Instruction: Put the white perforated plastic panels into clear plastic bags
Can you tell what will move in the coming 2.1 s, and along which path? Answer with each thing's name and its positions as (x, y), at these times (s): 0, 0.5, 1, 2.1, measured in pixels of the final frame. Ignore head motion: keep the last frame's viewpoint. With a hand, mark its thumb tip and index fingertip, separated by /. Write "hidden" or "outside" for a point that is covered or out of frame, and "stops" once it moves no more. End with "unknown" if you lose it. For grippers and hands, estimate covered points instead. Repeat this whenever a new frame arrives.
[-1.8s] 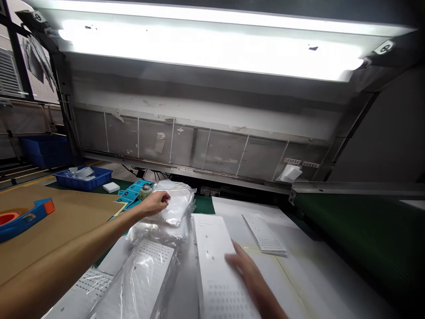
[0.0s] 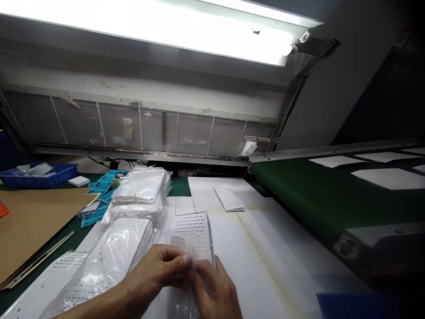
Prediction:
stack of white perforated panels: (195, 244) (216, 230) (180, 291) (197, 259)
clear plastic bag: (182, 284) (188, 267) (188, 246) (195, 241)
left hand: (193, 255)/(192, 271) (185, 258)/(177, 254) (186, 222)/(190, 224) (184, 263)/(188, 254)
right hand: (193, 269)/(190, 273) (214, 248)/(212, 247) (199, 302)/(194, 303) (214, 267)/(212, 241)

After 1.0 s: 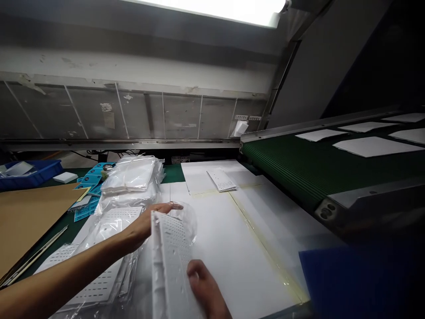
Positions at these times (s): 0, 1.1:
stack of white perforated panels: (174, 266) (189, 237)
left hand: (176, 204)/(182, 206) (176, 241)/(179, 233)
right hand: (191, 273)/(188, 274) (206, 242)/(204, 219)

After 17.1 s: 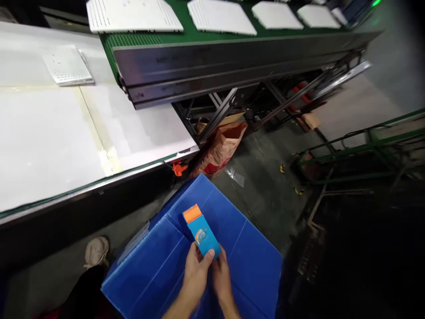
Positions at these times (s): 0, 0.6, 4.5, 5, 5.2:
blue and orange tape dispenser: (201, 232) (213, 239) hidden (209, 258) (279, 318)
left hand: (216, 255)/(212, 244) (207, 266)/(212, 255) (157, 199)/(158, 200) (181, 205)/(172, 198) (230, 281)/(231, 244)
right hand: (221, 255)/(218, 245) (215, 245)/(213, 248) unknown

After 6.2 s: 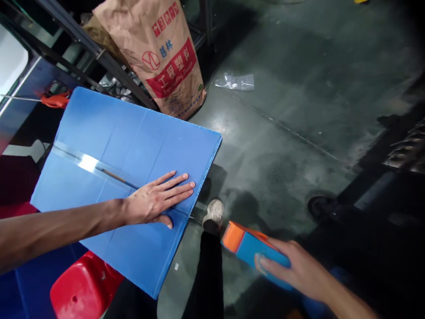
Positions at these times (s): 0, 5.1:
left hand: (174, 226)/(193, 191) outside

